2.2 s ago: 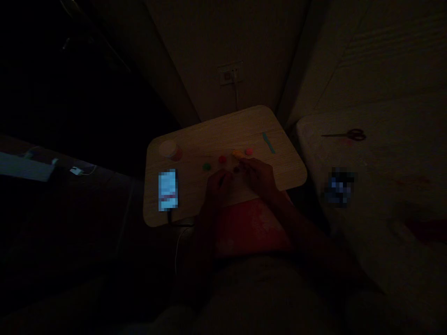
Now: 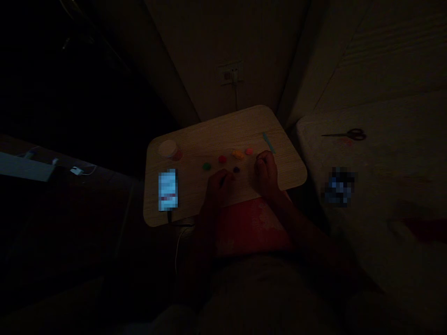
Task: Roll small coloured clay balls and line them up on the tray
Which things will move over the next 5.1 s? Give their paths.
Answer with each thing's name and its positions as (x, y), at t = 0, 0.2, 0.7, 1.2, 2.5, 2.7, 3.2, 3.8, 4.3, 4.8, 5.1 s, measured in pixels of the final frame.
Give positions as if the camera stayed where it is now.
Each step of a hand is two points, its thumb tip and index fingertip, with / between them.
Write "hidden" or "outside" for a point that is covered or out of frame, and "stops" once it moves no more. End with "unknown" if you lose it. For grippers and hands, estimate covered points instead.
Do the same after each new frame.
small dark clay piece: (258, 158) (251, 157) (246, 164) (250, 162) (253, 161) (250, 157) (248, 159) (249, 159) (253, 162) (248, 158) (250, 158)
right hand: (259, 159)/(255, 162) (254, 160)/(247, 159) (245, 165)/(247, 165) (253, 160)/(250, 167) (255, 157)/(253, 171) (253, 159)/(248, 160) (248, 161)/(249, 157) (250, 162)/(248, 160) (254, 157)/(254, 172) (249, 161)/(246, 160) (253, 159)/(246, 156)

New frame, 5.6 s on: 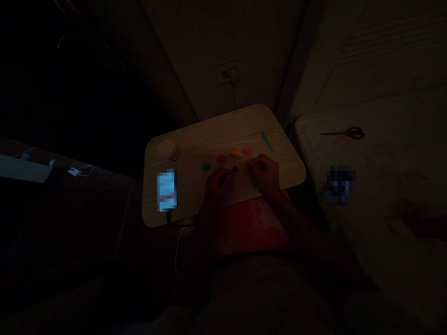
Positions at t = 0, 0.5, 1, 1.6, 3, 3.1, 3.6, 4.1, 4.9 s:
small dark clay piece: (247, 163) (249, 156) (246, 163) (250, 161) (247, 159) (246, 159) (244, 164) (235, 175) (231, 180)
left hand: (232, 174)/(234, 176) (233, 174)/(234, 176) (232, 174)/(234, 176) (233, 174)/(234, 176) (227, 171)/(234, 172) (229, 171)/(235, 172) (230, 173)/(235, 173) (239, 178)/(237, 171) (239, 182)/(235, 180)
right hand: (246, 162)/(250, 168) (252, 159)/(246, 155) (245, 164)/(249, 166) (252, 156)/(246, 168) (245, 163)/(246, 158) (245, 163)/(244, 158) (244, 165)/(244, 166) (235, 177)/(232, 179) (236, 177)/(234, 178)

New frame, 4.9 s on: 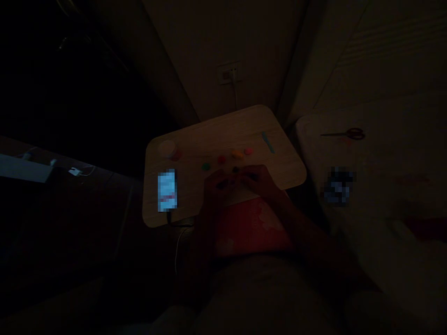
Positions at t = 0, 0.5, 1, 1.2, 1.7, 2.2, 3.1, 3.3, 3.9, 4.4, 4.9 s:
left hand: (240, 182)/(236, 180) (231, 176)/(237, 172) (230, 174)/(234, 174) (229, 174)/(233, 170) (236, 179)/(234, 180) (228, 174)/(231, 169) (231, 174)/(233, 174) (234, 177)/(236, 172) (238, 180)/(240, 174) (239, 181)/(236, 179) (234, 178)/(229, 189)

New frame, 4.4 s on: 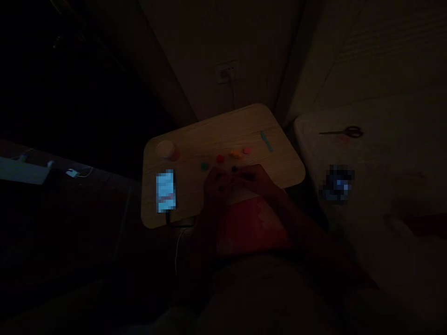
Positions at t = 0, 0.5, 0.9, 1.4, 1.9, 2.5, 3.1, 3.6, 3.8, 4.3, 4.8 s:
small dark clay piece: (232, 177) (231, 178) (231, 177) (231, 177) (228, 180) (234, 169) (244, 165) (244, 158) (240, 164) (240, 168) (247, 163)
left hand: (238, 181)/(235, 179) (233, 178)/(228, 189) (232, 176)/(230, 179) (227, 175)/(231, 172) (233, 176)/(234, 182) stops
right hand: (233, 181)/(231, 179) (235, 177)/(234, 179) (236, 177)/(234, 179) (235, 178)/(234, 178) (231, 186)/(230, 174) (240, 169)/(233, 171) (244, 164)/(248, 176) (248, 162)/(238, 158) (242, 166)/(238, 165) (239, 168)/(244, 170) (246, 161)/(250, 174)

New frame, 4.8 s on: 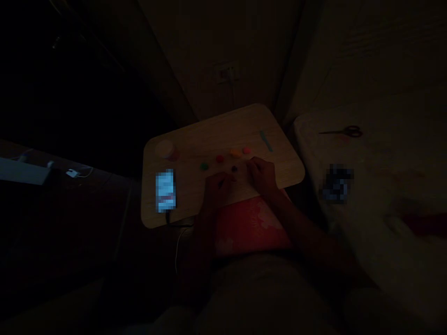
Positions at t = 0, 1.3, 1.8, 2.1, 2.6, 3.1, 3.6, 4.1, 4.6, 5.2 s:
right hand: (246, 160)/(249, 174) (246, 161)/(249, 172) (247, 160)/(242, 159) (250, 159)/(242, 155) (241, 166)/(249, 170) (245, 162)/(240, 158) (243, 164)/(243, 165) (243, 162)/(253, 174) (250, 159)/(245, 159) (241, 166)/(247, 167)

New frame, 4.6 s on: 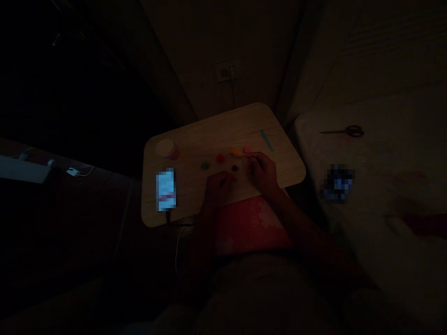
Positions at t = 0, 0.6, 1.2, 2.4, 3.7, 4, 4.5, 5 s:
small dark clay piece: (247, 156) (242, 166) (243, 161) (244, 166) (246, 155) (246, 159) (251, 160) (247, 157)
right hand: (251, 158)/(245, 159) (242, 165)/(248, 167) (246, 161)/(242, 166) (246, 161)/(245, 172) (248, 160)/(245, 155) (247, 162)/(246, 162) (253, 154)/(248, 164) (248, 160)/(244, 155)

